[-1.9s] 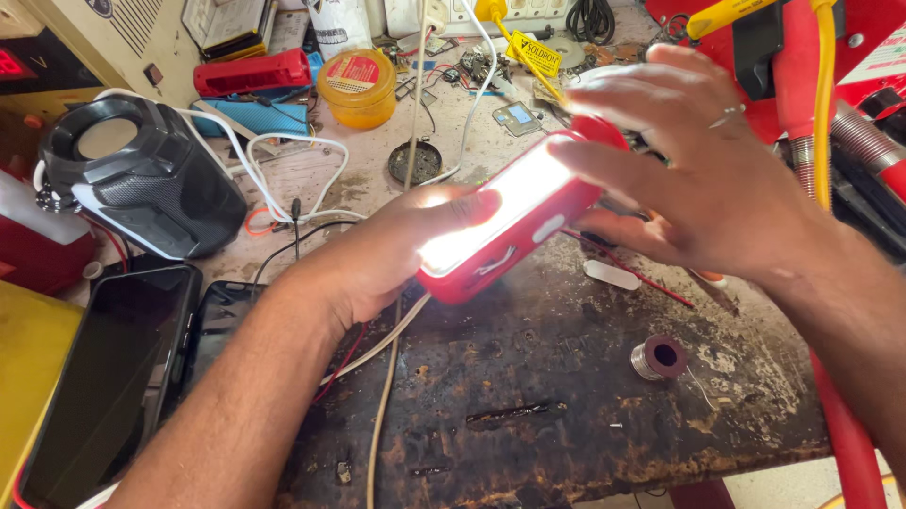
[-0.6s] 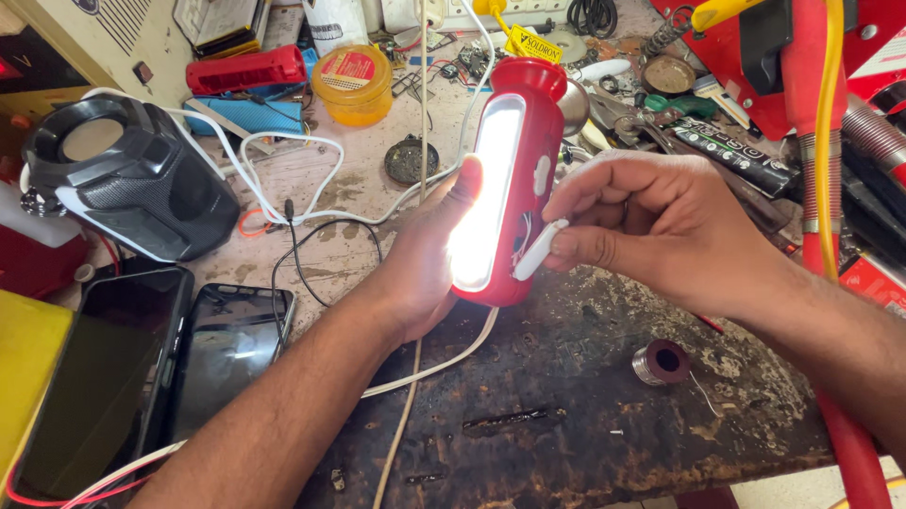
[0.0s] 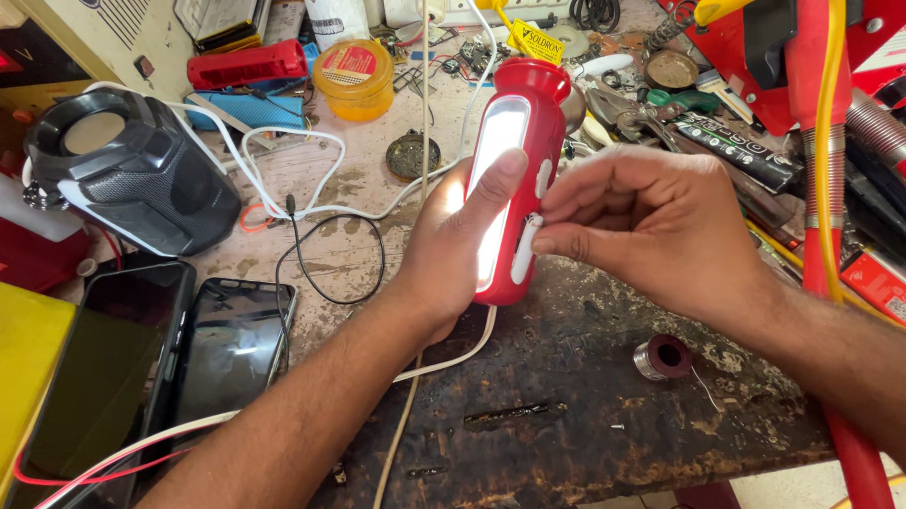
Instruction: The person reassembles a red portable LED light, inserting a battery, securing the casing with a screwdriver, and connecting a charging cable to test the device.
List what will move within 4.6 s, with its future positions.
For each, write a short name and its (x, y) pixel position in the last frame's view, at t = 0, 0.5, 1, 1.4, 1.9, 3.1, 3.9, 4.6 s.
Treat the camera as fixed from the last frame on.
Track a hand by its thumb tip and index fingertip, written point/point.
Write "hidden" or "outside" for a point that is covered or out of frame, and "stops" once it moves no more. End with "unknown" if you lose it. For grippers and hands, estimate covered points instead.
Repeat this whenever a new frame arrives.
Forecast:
red portable LED light: (515, 184) (507, 176) (504, 173) (507, 171) (508, 165) (526, 174) (532, 196) (525, 194)
white oblong plastic cover: (525, 249) (530, 244) (558, 237) (537, 246) (539, 248) (542, 231) (536, 265) (525, 261)
white power cord: (456, 359) (456, 356) (461, 358) (465, 353) (465, 356) (474, 366) (467, 379) (462, 383)
left hand: (504, 152)/(536, 169) (534, 183)/(530, 161) (497, 146)/(519, 148) (510, 161)/(522, 151) (536, 228)/(508, 142) (555, 234)/(537, 156) (530, 180)/(541, 163) (511, 173)/(545, 174)
right hand: (548, 235)/(546, 205) (550, 254)/(551, 208) (581, 224)/(573, 186) (562, 232)/(558, 207) (563, 246)/(546, 198) (553, 283)/(590, 171) (567, 212)/(580, 167) (570, 213)/(583, 150)

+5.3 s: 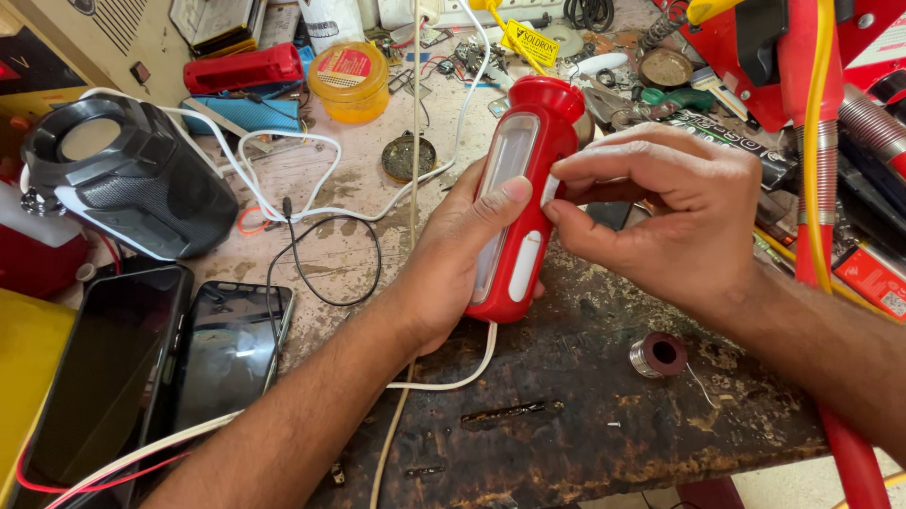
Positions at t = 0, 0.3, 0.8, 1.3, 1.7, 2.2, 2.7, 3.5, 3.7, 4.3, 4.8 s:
red portable LED light: (520, 201) (522, 198) (533, 221) (528, 238) (520, 200) (471, 169) (487, 205) (469, 198) (457, 208) (450, 232) (459, 251)
white oblong plastic cover: (525, 266) (520, 267) (504, 302) (492, 311) (484, 292) (479, 256) hidden hidden hidden hidden hidden
silver reflector cone: (585, 127) (585, 127) (623, 105) (610, 146) (602, 106) (512, 43) (511, 57) (509, 75) (491, 81) (482, 106) (509, 137)
white plastic bezel ring: hidden hidden hidden hidden hidden (573, 176) (576, 191) (581, 195) (581, 197) (597, 175) (589, 174)
black rectangular battery: (609, 215) (609, 215) (609, 215) (609, 215) (609, 215) (609, 215) (624, 234) (644, 260) (648, 266) (664, 256) (664, 256)
white power cord: (456, 385) (455, 387) (414, 381) (394, 383) (389, 366) (394, 356) (389, 373) (393, 374) (390, 386) (385, 417) (385, 437)
left hand: (514, 181)/(530, 157) (509, 178)/(544, 176) (528, 219)/(552, 190) (534, 218)/(530, 218) (537, 237)/(517, 194) (498, 176)/(486, 152) (529, 204)/(489, 176) (475, 179)/(483, 163) (476, 166)/(482, 158) (483, 171)/(476, 122) (502, 191)/(496, 129)
right hand: (558, 199)/(561, 163) (661, 102)/(644, 122) (649, 89)/(600, 78) (636, 187)/(565, 128) (658, 158)/(595, 35) (563, 198)/(565, 127) (553, 220)/(557, 154) (559, 221)/(544, 118) (553, 230)/(535, 128) (559, 197)/(559, 170) (551, 208)/(566, 167)

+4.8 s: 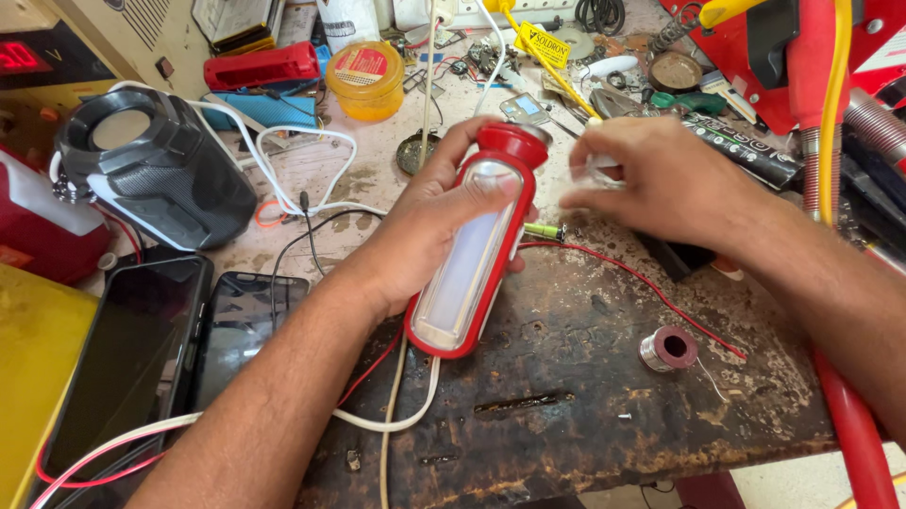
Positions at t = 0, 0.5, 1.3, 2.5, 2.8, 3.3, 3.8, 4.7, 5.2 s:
red portable LED light: (471, 243) (480, 256) (473, 301) (546, 254) (521, 237) (513, 269) (516, 275) (511, 270) (512, 268)
silver reflector cone: (524, 130) (540, 149) hidden hidden hidden hidden hidden hidden hidden
white plastic bezel ring: (600, 170) (611, 164) (636, 152) (646, 160) (600, 125) (602, 152) (618, 187) (618, 186) (625, 162)
white power cord: (396, 426) (389, 440) (374, 474) (429, 367) (423, 380) (402, 409) (399, 407) (394, 401) (395, 398)
left hand: (515, 184)/(509, 123) (527, 207)/(536, 146) (538, 154)/(558, 204) (691, 149)/(647, 108) (574, 123)/(564, 116) (616, 210)/(584, 172) (618, 248)/(576, 221) (611, 230)/(572, 204) (617, 224)/(588, 177)
right hand: (562, 203)/(577, 162) (574, 192)/(535, 145) (626, 217)/(593, 132) (625, 217)/(593, 83) (601, 198)/(603, 91) (636, 170)/(593, 104) (645, 227)/(596, 154) (641, 226)/(597, 153) (653, 184)/(594, 130)

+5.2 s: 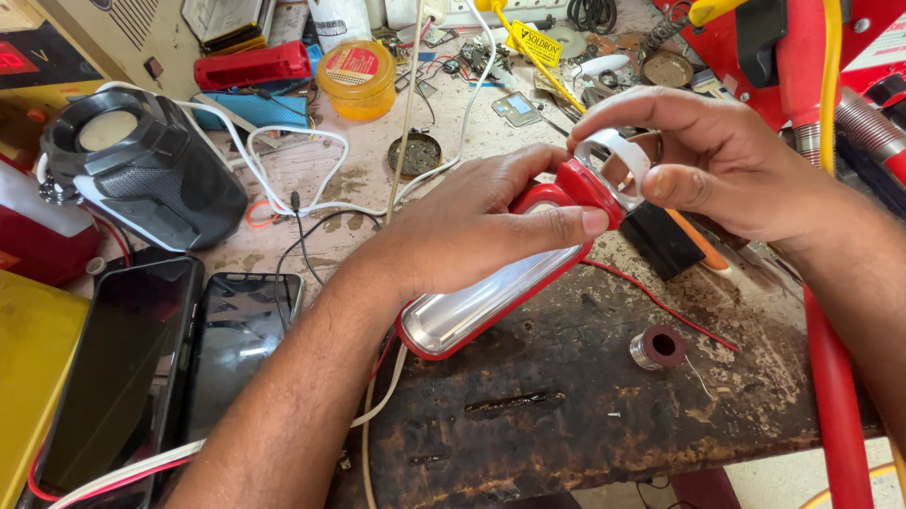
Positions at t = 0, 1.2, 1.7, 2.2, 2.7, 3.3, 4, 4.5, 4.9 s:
red portable LED light: (501, 269) (571, 276) (589, 225) (560, 216) (569, 205) (566, 158) (564, 148) (424, 109) (369, 92)
white plastic bezel ring: (613, 164) (647, 251) (603, 171) (638, 177) (645, 158) (677, 141) (690, 91) hidden hidden
white power cord: (385, 397) (161, 463) (172, 461) (162, 459) (178, 457) (285, 358) (375, 274) (385, 312) (376, 259)
left hand: (602, 225)/(577, 178) (608, 332)/(589, 257) (601, 265)/(548, 198) (641, 275)/(549, 221) (637, 215)/(526, 216) (491, 209)/(512, 92) (510, 164)/(504, 181) (464, 172)/(473, 124) (375, 54)/(330, 1)
right hand: (639, 185)/(583, 131) (666, 309)/(616, 193) (637, 173)/(603, 154) (634, 221)/(634, 140) (652, 172)/(632, 146) (671, 51)/(662, 163) (631, 132)/(636, 86) (573, 296)/(560, 266) (634, 439)/(618, 416)

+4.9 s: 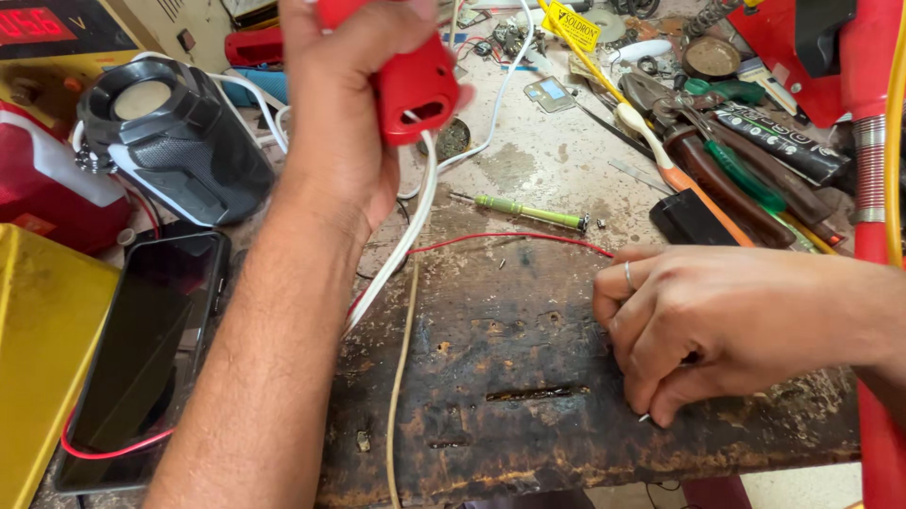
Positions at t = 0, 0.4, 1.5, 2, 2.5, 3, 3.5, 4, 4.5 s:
red portable LED light: (403, 68) (469, 88) (619, 208) (678, 126) (671, 137) (575, 210) (572, 232) stops
white plastic bezel ring: hidden hidden hidden hidden (756, 234) (546, 345) (536, 360) stops
small silver screw: (644, 417) hidden hidden hidden hidden (679, 121) (641, 151) (633, 155) hidden
white power cord: (403, 243) (424, 291) (479, 214) (498, 39) (291, 51) (376, 104) (440, 108) (446, 109) (446, 115)
thin red wire: (503, 235) (503, 235) (572, 252) (428, 173) (319, 201) stops
left hand: (414, 26)/outside (492, 93)/(480, 62) (491, 234)/(529, 158) (236, 27)/(246, 27) (679, 164)/(600, 95) (598, 166)/(612, 92) (601, 195)/(614, 86) (597, 200)/(624, 83) (596, 207)/(614, 86)
right hand: (664, 440)/(647, 416) (663, 446)/(650, 429) (661, 143)/(677, 120) (752, 52)/(764, 36) (726, 62)/(731, 63) (696, 96)/(711, 77) (662, 158)/(664, 143) (668, 143)/(688, 88) (661, 149)/(666, 139)

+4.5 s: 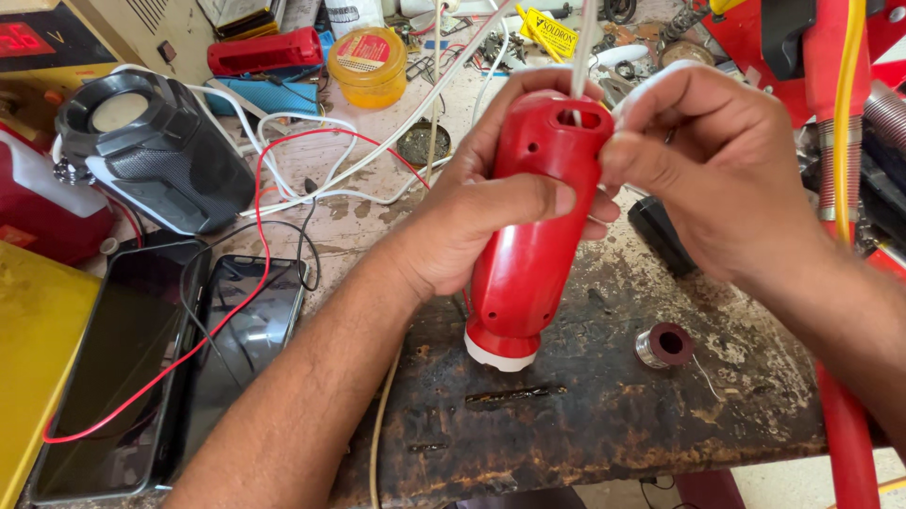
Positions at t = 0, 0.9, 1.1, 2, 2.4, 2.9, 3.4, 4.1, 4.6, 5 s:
red portable LED light: (537, 226) (494, 209) (515, 242) (538, 265) (544, 263) (562, 266) (562, 266) (556, 252) (492, 215) (429, 157)
white plastic bezel ring: (500, 355) (494, 333) (471, 362) (518, 369) (533, 366) (562, 378) (559, 377) (555, 366) (466, 334) (447, 276)
green precision screwdriver: hidden (698, 55) (721, 113) (655, 124) (659, 124) (673, 117) (674, 121) (676, 114) (827, 41) (533, 265)
white power cord: (411, 119) (381, 128) (401, 98) (413, 86) (417, 84) (417, 82) (418, 81) (426, 77) (389, 123) (262, 224)
left hand: (558, 206)/(574, 87) (501, 120)/(509, 102) (541, 172)/(549, 141) (564, 187)/(573, 204) (563, 181)/(578, 200) (572, 181)/(554, 176) (571, 182)/(561, 181) (567, 168)/(555, 152) (521, 135)/(507, 120) (410, 72)/(446, 72)
right hand: (621, 148)/(626, 138) (783, 32)/(736, 39) (781, 90)/(745, 99) (624, 149)/(652, 43) (627, 154)/(655, 51) (632, 148)/(671, 36) (621, 146)/(657, 29) (625, 142)/(687, 8) (646, 124)/(644, 127) (519, 300)/(513, 279)

